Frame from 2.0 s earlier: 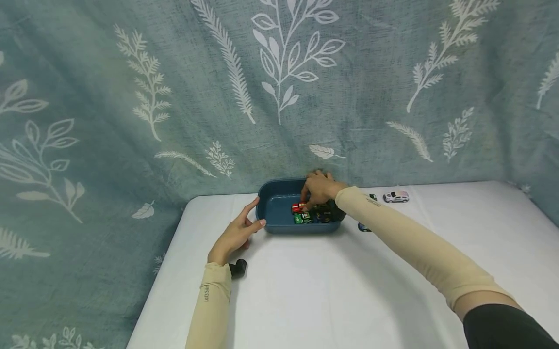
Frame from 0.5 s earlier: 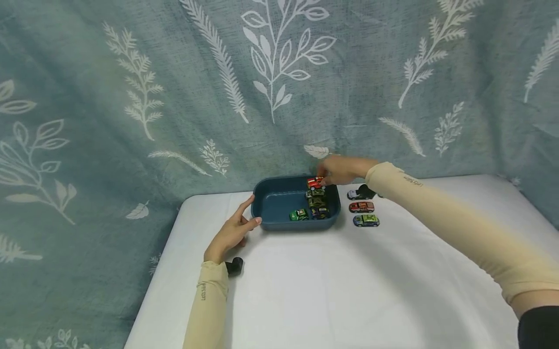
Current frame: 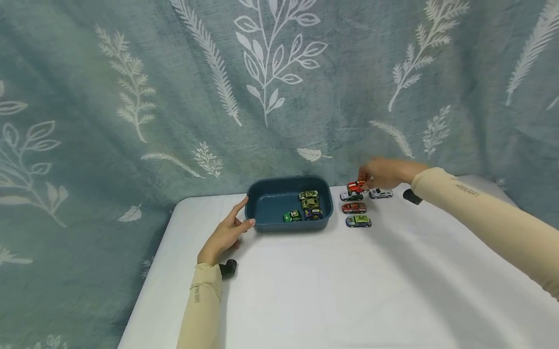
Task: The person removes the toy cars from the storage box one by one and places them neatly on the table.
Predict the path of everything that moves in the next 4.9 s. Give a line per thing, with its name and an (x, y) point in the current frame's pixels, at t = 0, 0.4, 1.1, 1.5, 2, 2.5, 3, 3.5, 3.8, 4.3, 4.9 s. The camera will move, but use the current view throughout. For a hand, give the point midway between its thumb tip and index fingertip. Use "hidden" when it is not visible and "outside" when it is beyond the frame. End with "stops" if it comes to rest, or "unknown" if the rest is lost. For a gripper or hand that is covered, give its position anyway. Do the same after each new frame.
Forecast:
red toy car: (356, 186) (380, 194) (388, 205) stops
right hand: (364, 185) (386, 193) (393, 203) (391, 205) (391, 205) (382, 195) (328, 194) (303, 206) (302, 212) stops

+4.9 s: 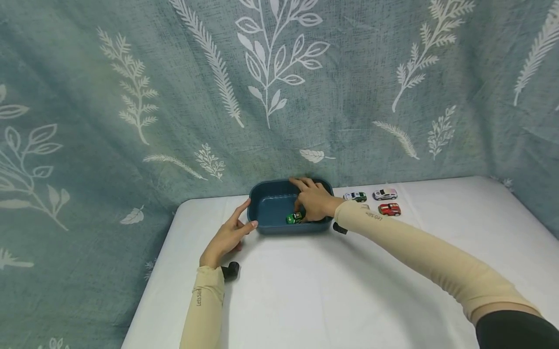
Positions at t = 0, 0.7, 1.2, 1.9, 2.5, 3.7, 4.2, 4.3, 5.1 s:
bright green toy car: (295, 218) (293, 207) (316, 191) (388, 211) (394, 221) stops
right hand: (304, 218) (301, 208) (325, 192) (393, 211) (400, 220) (398, 220) (397, 221) (397, 221) (347, 182)

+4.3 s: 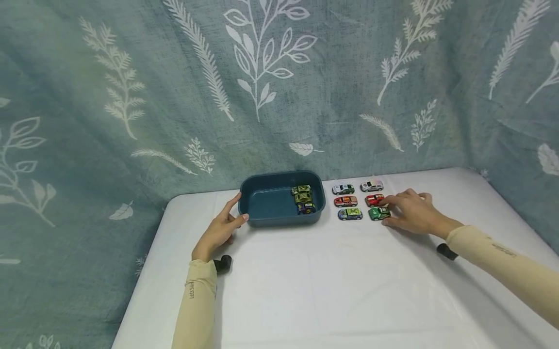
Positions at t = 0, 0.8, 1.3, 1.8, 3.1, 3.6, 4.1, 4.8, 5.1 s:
lime and black patterned toy car: (300, 189) (300, 189) (300, 189) (300, 189) (301, 190) (301, 190) (301, 175) (376, 159) (399, 170)
right hand: (383, 212) (336, 175) (313, 183) (310, 185) (310, 190) (310, 189) (312, 174) (384, 158) (407, 170)

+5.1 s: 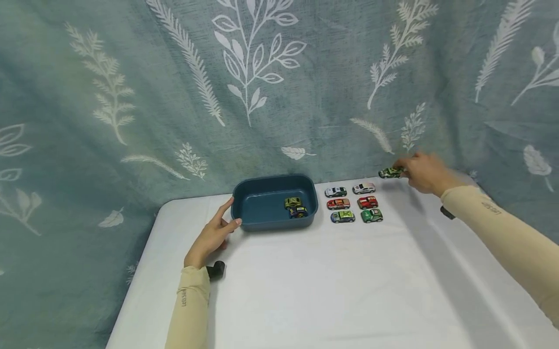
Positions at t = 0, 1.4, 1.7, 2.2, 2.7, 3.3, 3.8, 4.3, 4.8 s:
lime and black patterned toy car: (391, 173) (390, 186) stops
olive camouflage toy car: (293, 203) (293, 203) (293, 203) (293, 203) (293, 203) (292, 204) (293, 203) (293, 190) (327, 170)
right hand: (399, 172) (394, 180) (376, 175) (326, 187) (300, 195) (299, 201) (300, 199) (301, 186) (332, 168)

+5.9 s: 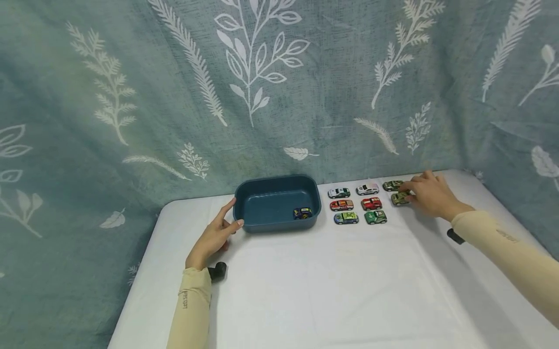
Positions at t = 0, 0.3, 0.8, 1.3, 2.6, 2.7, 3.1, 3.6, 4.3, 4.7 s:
dark blue toy car: (302, 213) (302, 213) (302, 213) (302, 213) (302, 213) (301, 213) (301, 212) (298, 208) (338, 178) (378, 184)
right hand: (403, 195) (402, 195) (403, 195) (399, 187) (308, 211) (308, 212) (310, 211) (306, 206) (346, 179) (384, 186)

